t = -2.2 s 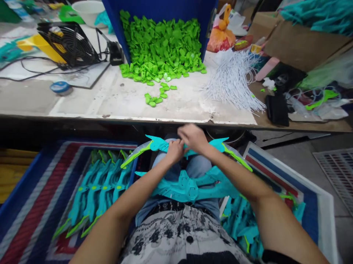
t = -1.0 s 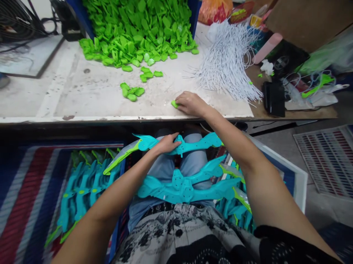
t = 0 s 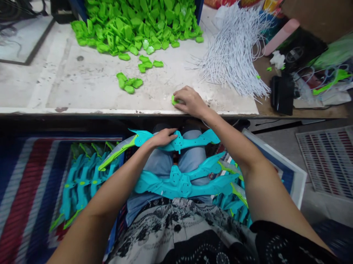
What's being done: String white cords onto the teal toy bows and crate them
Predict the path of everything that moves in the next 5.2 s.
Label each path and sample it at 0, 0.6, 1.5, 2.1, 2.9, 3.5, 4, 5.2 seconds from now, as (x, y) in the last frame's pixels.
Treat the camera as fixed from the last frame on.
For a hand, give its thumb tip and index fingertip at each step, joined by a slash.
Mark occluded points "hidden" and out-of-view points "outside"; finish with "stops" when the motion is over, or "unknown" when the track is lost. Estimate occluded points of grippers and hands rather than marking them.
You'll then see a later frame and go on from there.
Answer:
small green plastic cap: (174, 100) (177, 141) (179, 143) (179, 143) (179, 142) hidden hidden (172, 136)
small green plastic cap: hidden hidden hidden (144, 83) (179, 87) (191, 107) (181, 144) hidden
small green plastic cap: hidden hidden hidden (137, 82) (156, 86) stops
left hand: (177, 135)/(179, 130) (180, 134)/(179, 138) (180, 136)/(179, 134) (183, 140)/(179, 139) (179, 153)/(181, 138) (185, 139)/(181, 137) (185, 131)/(177, 140) (169, 145)/(179, 137)
right hand: (175, 105)/(173, 103) (177, 145)/(176, 142) (158, 106)/(156, 104) (140, 84)/(141, 84) (179, 87)/(181, 92) (189, 108)/(188, 105) (184, 151)/(179, 147) (221, 81)/(224, 79)

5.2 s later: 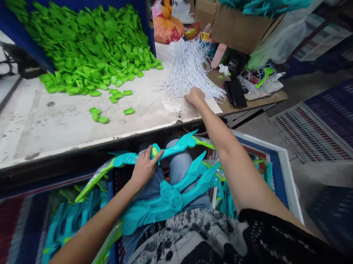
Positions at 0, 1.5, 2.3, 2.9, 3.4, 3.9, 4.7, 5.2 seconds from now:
teal toy bow: (156, 153) (157, 155) (158, 154) (160, 158) (159, 148) (168, 151) (163, 154) (154, 164)
white cord: hidden (216, 121) (219, 132) (174, 167) (175, 167) (169, 157) (168, 157) (156, 169)
left hand: (154, 161)/(163, 150) (211, 151)/(215, 152) (196, 148)/(193, 149) (130, 159)/(124, 154) (116, 176)/(118, 176) (72, 154)/(75, 154) (70, 149)/(71, 149) (69, 167)/(69, 164)
right hand: (185, 94)/(188, 92) (228, 152)/(226, 152) (224, 151)/(230, 139) (187, 148)/(182, 143) (156, 156)/(145, 151) (160, 155)/(151, 149) (159, 156)/(151, 150) (118, 149)/(112, 145)

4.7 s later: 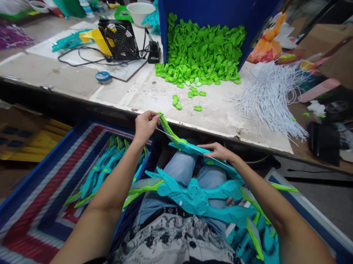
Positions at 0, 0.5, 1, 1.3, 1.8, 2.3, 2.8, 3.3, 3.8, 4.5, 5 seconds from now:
teal toy bow: (211, 156) (208, 160) (194, 164) (193, 162) (194, 162) (198, 166) (197, 168) (201, 169) (211, 164) (61, 170) (127, 180)
teal toy bow: (199, 202) (199, 202) (199, 202) (199, 202) (199, 202) (199, 202) (199, 202) (199, 202) (199, 202) (207, 204) (212, 193)
small green plastic cap: hidden hidden hidden hidden hidden hidden hidden hidden hidden (73, 165) (131, 179)
white cord: (215, 161) (209, 164) (188, 162) (191, 159) (216, 159) (223, 161) (222, 158) (225, 163) (225, 148) (59, 125) (115, 177)
left hand: (160, 116)/(159, 116) (160, 127)/(157, 125) (152, 134)/(152, 132) (154, 135)/(152, 133) (154, 118)/(154, 120) (151, 123)/(151, 123) (148, 122)/(150, 123) (157, 125)/(157, 126) (174, 133)/(177, 125) (61, 190)/(46, 180) (125, 193)/(118, 190)
right hand: (204, 156)/(196, 146) (185, 132)/(181, 127) (154, 131)/(155, 131) (154, 126)/(156, 128) (152, 127)/(155, 130) (153, 121)/(150, 120) (151, 122)/(148, 123) (160, 119)/(159, 122) (201, 161)/(202, 147) (181, 178)/(182, 166) (189, 185)/(192, 170)

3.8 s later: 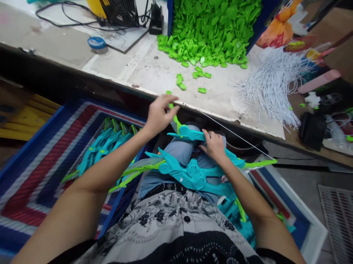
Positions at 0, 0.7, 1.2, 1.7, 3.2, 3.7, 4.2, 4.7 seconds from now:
teal toy bow: (211, 143) (62, 142) (126, 161) hidden (135, 142) stops
teal toy bow: (197, 178) (202, 180) (207, 171) (196, 170) (197, 143) (201, 139) stops
small green plastic cap: hidden (68, 141) (128, 161) hidden (124, 147) hidden hidden hidden
small green plastic cap: (202, 90) (202, 90) (202, 90) (202, 90) (208, 93) (218, 104) (206, 137) (204, 139)
white cord: (226, 129) (49, 96) (112, 158) hidden hidden hidden hidden hidden
left hand: (179, 111)/(182, 103) (60, 164)/(41, 154) (123, 173)/(116, 170) unknown
right hand: (200, 143)/(202, 130) (182, 156)/(183, 146) (188, 164)/(191, 151) (187, 180)/(189, 163) (210, 92)/(208, 88) (216, 105)/(214, 103) (205, 141)/(203, 139) (203, 142)/(205, 134)

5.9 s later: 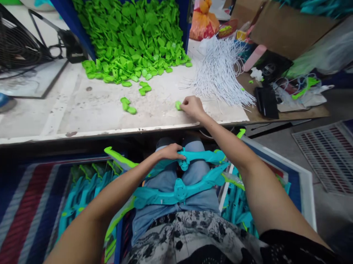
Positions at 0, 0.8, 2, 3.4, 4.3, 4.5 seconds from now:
teal toy bow: (184, 160) (184, 157) (183, 159) (177, 155) stops
teal toy bow: (180, 191) (180, 191) (180, 191) (186, 184) stops
small green plastic cap: (178, 106) (185, 158) (183, 163) hidden hidden hidden
left hand: (186, 159)/(180, 157) (188, 145)/(180, 154) (186, 160)/(182, 157) (190, 190)/(181, 186) (190, 185)/(184, 184) (189, 188)/(181, 184)
right hand: (181, 106)/(182, 107) (185, 167)/(183, 159) (183, 166)/(182, 147) (182, 114)/(183, 107) (186, 194)/(184, 189) (183, 193)/(186, 177)

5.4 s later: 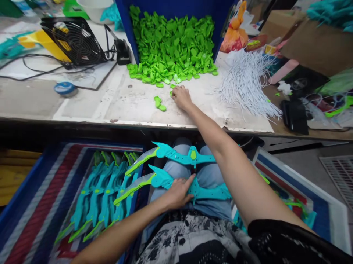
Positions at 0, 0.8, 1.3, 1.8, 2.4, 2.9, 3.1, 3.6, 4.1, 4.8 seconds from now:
teal toy bow: (194, 188) (199, 186) (199, 187) (198, 186) (196, 180) (196, 180) (196, 180) (196, 180) (186, 177) (191, 178)
small green plastic cap: (172, 93) (200, 126) (199, 187) (197, 189) (196, 179) (196, 179) (196, 179) (196, 179) (186, 177) (190, 178)
white cord: hidden hidden hidden hidden hidden (237, 128) (255, 124) (268, 146) (258, 156) (249, 208)
white cord: hidden hidden hidden hidden hidden (232, 107) (247, 118) (270, 139) (260, 147) (250, 148)
left hand: (193, 197)/(195, 176) (204, 180)/(200, 180) (206, 173)/(198, 179) (203, 186)/(199, 183) (201, 160)/(198, 158) (233, 111)/(230, 110) (247, 133)/(243, 135) (267, 199)/(260, 198) (257, 204)/(258, 204) (232, 208)/(223, 211)
right hand: (173, 96)/(171, 96) (199, 130)/(196, 126) (200, 193)/(197, 189) (195, 191)/(198, 176) unknown

